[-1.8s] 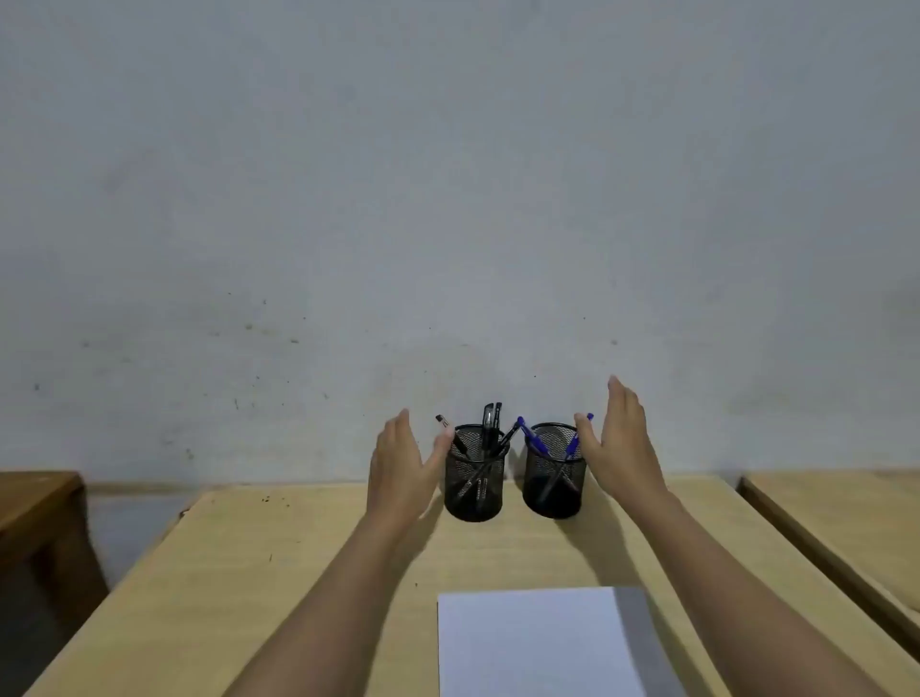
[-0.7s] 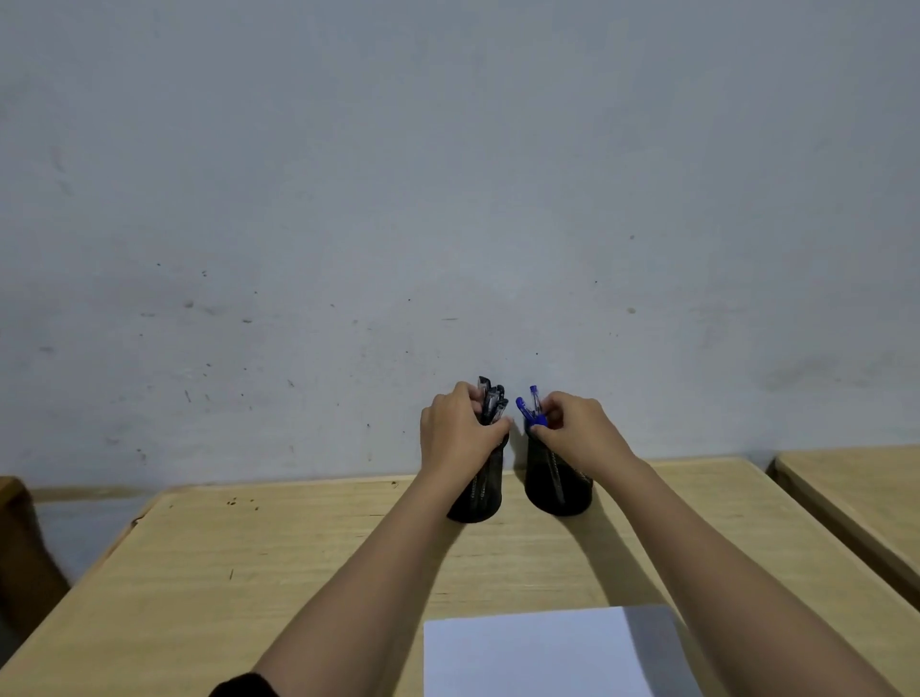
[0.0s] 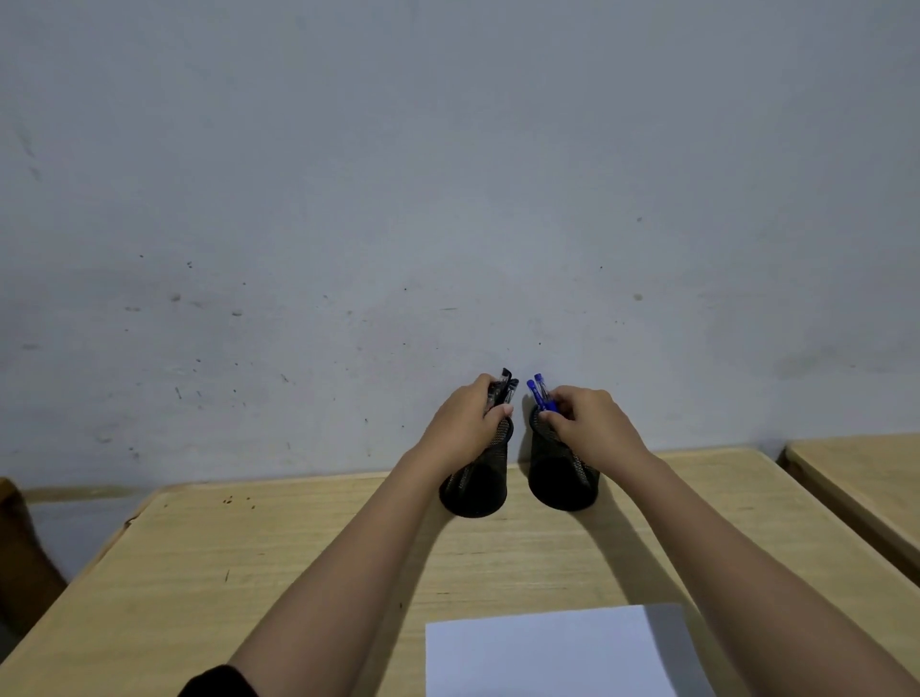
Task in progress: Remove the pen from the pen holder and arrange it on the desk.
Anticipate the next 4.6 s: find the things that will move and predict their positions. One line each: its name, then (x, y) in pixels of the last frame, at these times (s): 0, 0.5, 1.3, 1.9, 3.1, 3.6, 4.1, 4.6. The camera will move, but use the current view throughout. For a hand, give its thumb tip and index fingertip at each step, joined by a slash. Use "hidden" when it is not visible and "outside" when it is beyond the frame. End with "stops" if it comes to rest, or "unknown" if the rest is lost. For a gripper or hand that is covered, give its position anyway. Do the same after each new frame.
bunch of black pens: (487, 417) (484, 412) (486, 398) (499, 408) (454, 327) (358, 474) (380, 550) (385, 543)
pair of blue pens: (558, 425) (559, 423) (570, 391) (570, 396) (573, 350) (526, 467) (543, 529) (549, 542)
left hand: (511, 399)/(500, 386) (504, 388)/(504, 373) (508, 363)/(506, 345) (530, 376)/(525, 367) (463, 261)/(484, 248) (412, 443)/(423, 416) (474, 535)/(475, 497) (471, 540)/(470, 509)
right hand: (543, 411)/(542, 413) (545, 406)/(542, 406) (556, 373)/(553, 372) (563, 376)/(557, 376) (572, 337)/(561, 325) (515, 430)/(498, 415) (524, 526)/(512, 515) (518, 537)/(507, 519)

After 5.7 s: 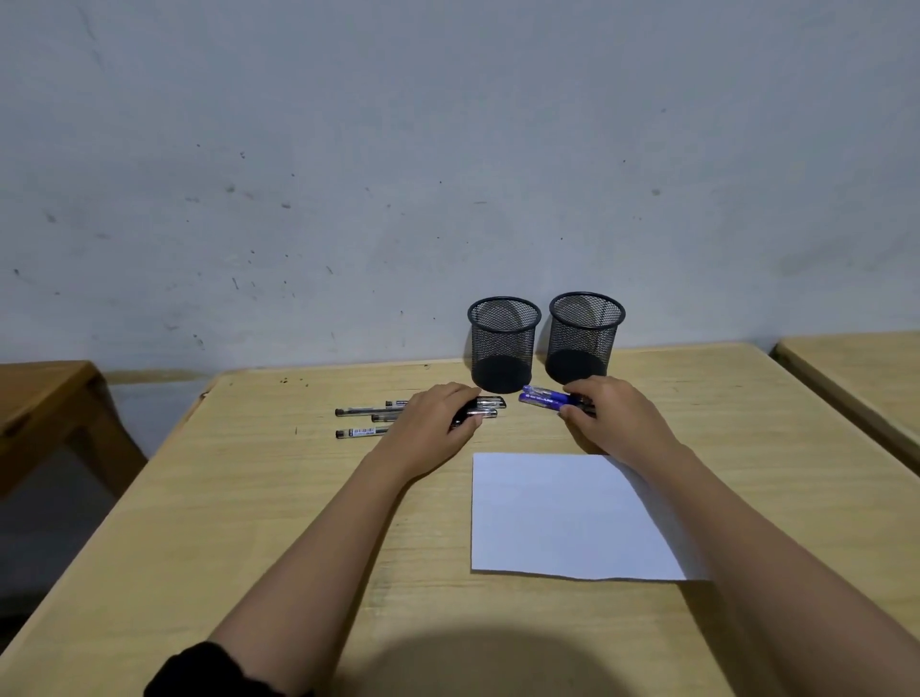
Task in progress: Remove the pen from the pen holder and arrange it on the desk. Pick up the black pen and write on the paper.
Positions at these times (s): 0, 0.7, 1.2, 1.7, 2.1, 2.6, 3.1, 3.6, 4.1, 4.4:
black pen with white label: (407, 427) (400, 440) (472, 357) (520, 348) (547, 345) (578, 328) (604, 384) (593, 400) (594, 398) (583, 418)
clear pen cap with black clip: hidden hidden hidden hidden (481, 352) (456, 349) (434, 447) stops
left hand: (480, 411)/(481, 385) (393, 437)/(397, 428) (460, 379)/(467, 376) (503, 328)/(513, 316) (476, 354)/(483, 348) (438, 345)/(449, 337) (432, 446)/(435, 435) (435, 442)/(438, 433) (493, 496)/(490, 454) (481, 486)/(491, 473)
right hand: (562, 399)/(563, 380) (446, 432)/(444, 423) (489, 342)/(496, 335) (529, 362)/(520, 354) (564, 349)/(568, 340) (572, 318)/(571, 321) (571, 371)/(587, 379) (565, 385)/(560, 385) (564, 384)/(558, 386) (555, 401)/(547, 405)

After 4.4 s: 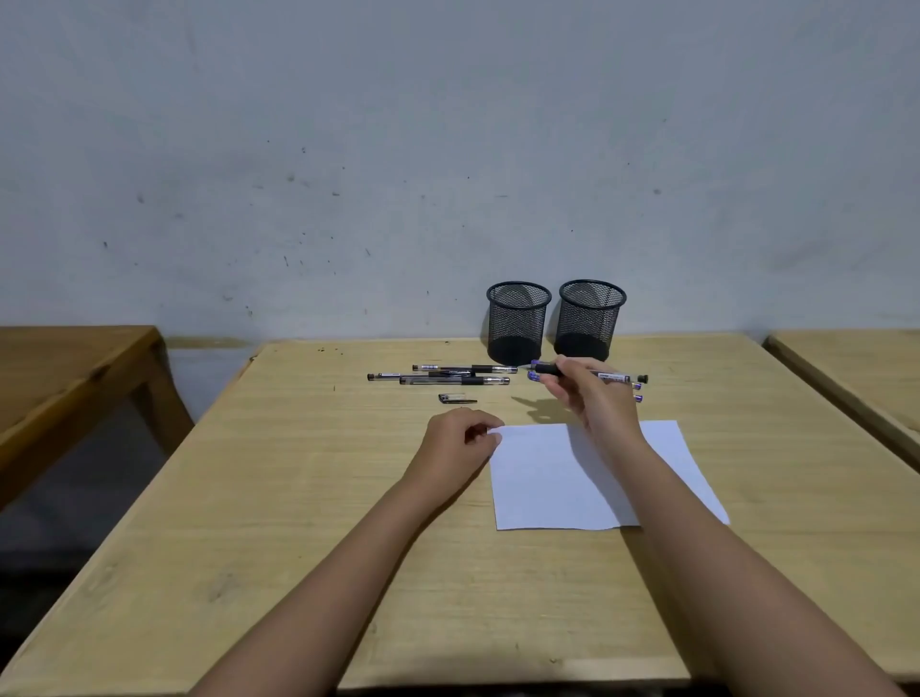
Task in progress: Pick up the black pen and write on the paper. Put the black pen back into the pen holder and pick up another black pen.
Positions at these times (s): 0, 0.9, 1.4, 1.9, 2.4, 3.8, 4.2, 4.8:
black pen with white label: (584, 374) (552, 388) (534, 392) (552, 393) (546, 393) (576, 365) (587, 352) (569, 347)
clear pen cap with black clip: (457, 400) (457, 400) (457, 400) (457, 400) (457, 400) (457, 400) (458, 400) (496, 364)
left hand: (495, 432)/(503, 423) (514, 481)/(490, 424) (515, 478)/(489, 421) (516, 479)/(490, 424) (516, 479)/(490, 423) (514, 475)/(492, 421) (452, 398)/(450, 395) (486, 372)/(489, 360)
right hand: (560, 359)/(554, 362) (503, 415)/(527, 407) (491, 417)/(517, 410) (503, 417)/(531, 414) (501, 418)/(526, 413) (528, 364)/(534, 358) (556, 349)/(558, 349) (537, 350)/(539, 347)

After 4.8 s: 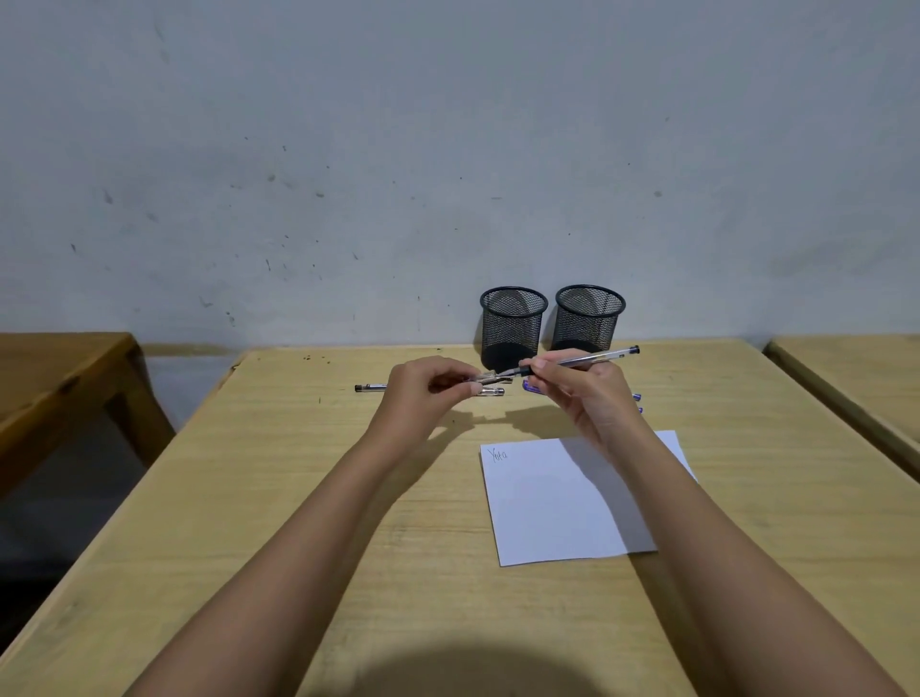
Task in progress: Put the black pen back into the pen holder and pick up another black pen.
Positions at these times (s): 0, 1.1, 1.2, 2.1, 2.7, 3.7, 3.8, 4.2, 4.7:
black pen with white label: (566, 364) (523, 361) (529, 357) (506, 290) (499, 314) stops
black pen with gray barrel: (447, 392) (447, 392) (447, 392) (447, 392) (447, 392) (442, 392) (443, 393) (485, 367) (522, 343)
clear pen cap with black clip: (489, 379) (480, 339) (490, 317) (511, 254) (482, 281) hidden hidden hidden hidden
left hand: (478, 387)/(481, 375) (479, 338)/(478, 323) (489, 322)/(490, 303) (519, 335)/(497, 291) (516, 336)/(493, 291) (417, 431)/(399, 394) (418, 431)/(399, 396) (420, 432)/(401, 398) (476, 348)/(480, 342)
right hand: (532, 365)/(535, 362) (542, 386)/(549, 374) (538, 386)/(540, 371) (500, 297)/(503, 291) (505, 297)/(499, 296) (481, 393)/(481, 385) (478, 392)/(480, 389) (504, 352)/(506, 341) (520, 352)/(518, 335)

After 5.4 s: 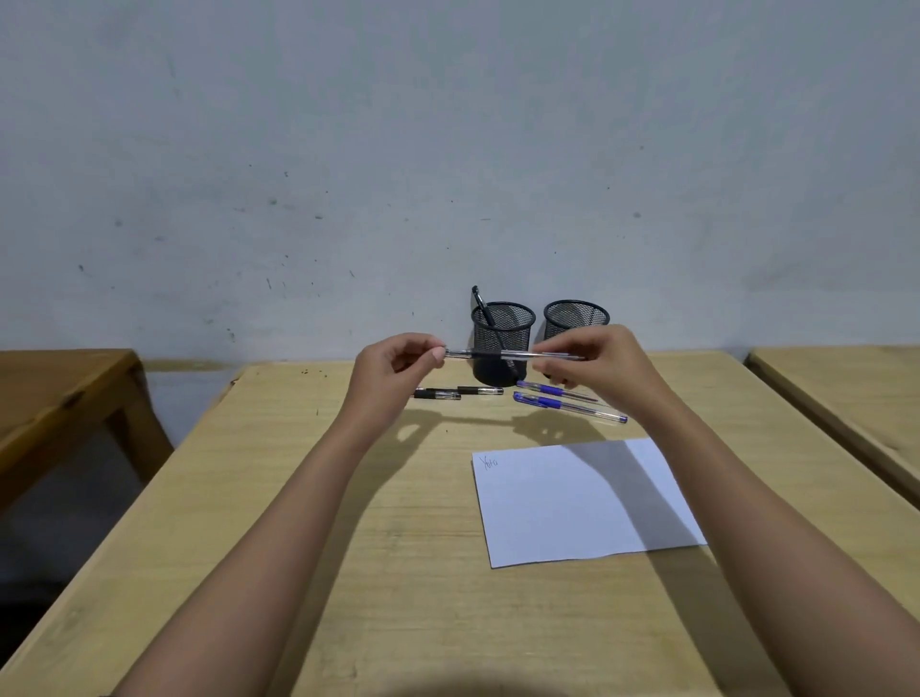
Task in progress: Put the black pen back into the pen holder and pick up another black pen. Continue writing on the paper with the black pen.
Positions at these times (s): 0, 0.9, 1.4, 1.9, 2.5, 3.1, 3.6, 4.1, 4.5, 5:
black pen with gray barrel: (510, 355) (535, 349) (627, 351) (595, 384) (579, 384) (585, 385) (556, 408) (543, 411) (559, 411) (550, 415)
clear pen cap with black clip: (453, 354) (481, 365) (392, 360) (446, 426) (456, 421) stops
left hand: (441, 354)/(446, 350) (473, 371)/(478, 360) (385, 360)/(388, 351) (445, 423)/(443, 416) (454, 415)/(452, 410) (478, 430)/(476, 414) (509, 498)/(497, 446) stops
right hand: (534, 365)/(533, 350) (516, 346)/(516, 348) (608, 345)/(609, 344) (555, 375)/(567, 379) (548, 374)/(538, 372) (536, 379)/(544, 380) (510, 440)/(534, 431) (499, 441)/(516, 436) (511, 439)/(533, 436) (503, 443)/(526, 440)

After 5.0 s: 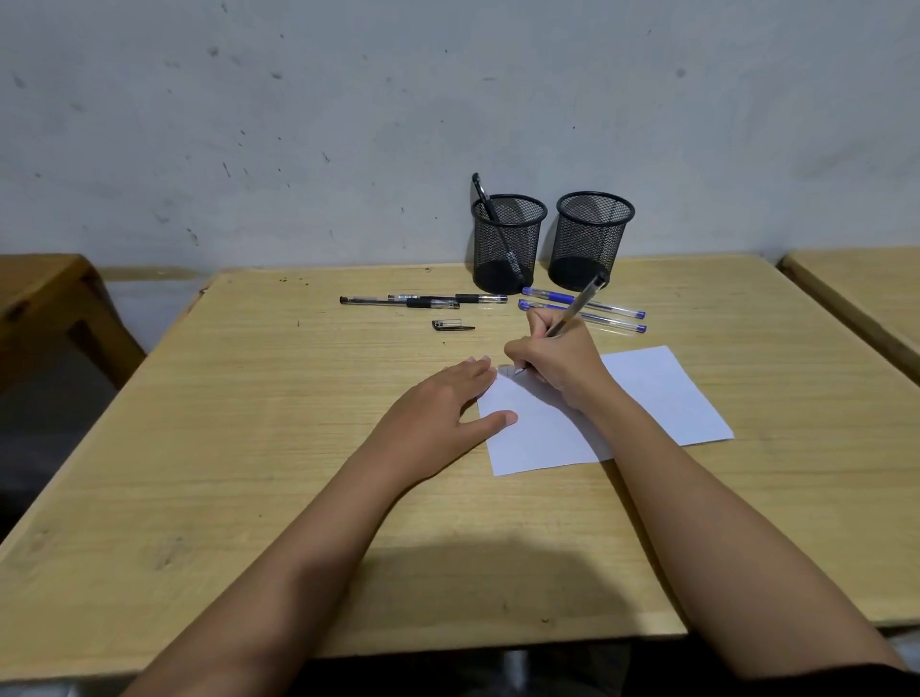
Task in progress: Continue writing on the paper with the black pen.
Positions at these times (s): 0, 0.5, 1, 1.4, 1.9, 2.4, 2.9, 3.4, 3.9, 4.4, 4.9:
black pen with gray barrel: (562, 322) (560, 322) (562, 316) (604, 286) (604, 262) (583, 278) (574, 278) (558, 285) (573, 273) (540, 264) (608, 135)
clear pen cap with black clip: (451, 326) (451, 326) (451, 326) (451, 326) (453, 328) (485, 308) (501, 290) (488, 297) (496, 285) (485, 249) (662, 81)
left hand: (513, 413)/(498, 359) (514, 413)/(500, 359) (514, 412)/(501, 357) (512, 410)/(500, 366) (448, 321)/(447, 318) (477, 313)/(482, 303) (495, 296)/(499, 287) (478, 305)/(480, 294) (486, 292)/(492, 277) (474, 247)/(478, 243) (513, 226)/(469, 193)
right hand: (507, 355)/(534, 351) (508, 350)/(536, 348) (511, 347)/(534, 343) (547, 285)/(554, 276) (552, 270)/(558, 264) (526, 289)/(530, 283) (515, 286)/(523, 278) (497, 297)/(505, 289) (512, 283)/(519, 275) (554, 286)/(550, 260) (569, 162)/(594, 136)

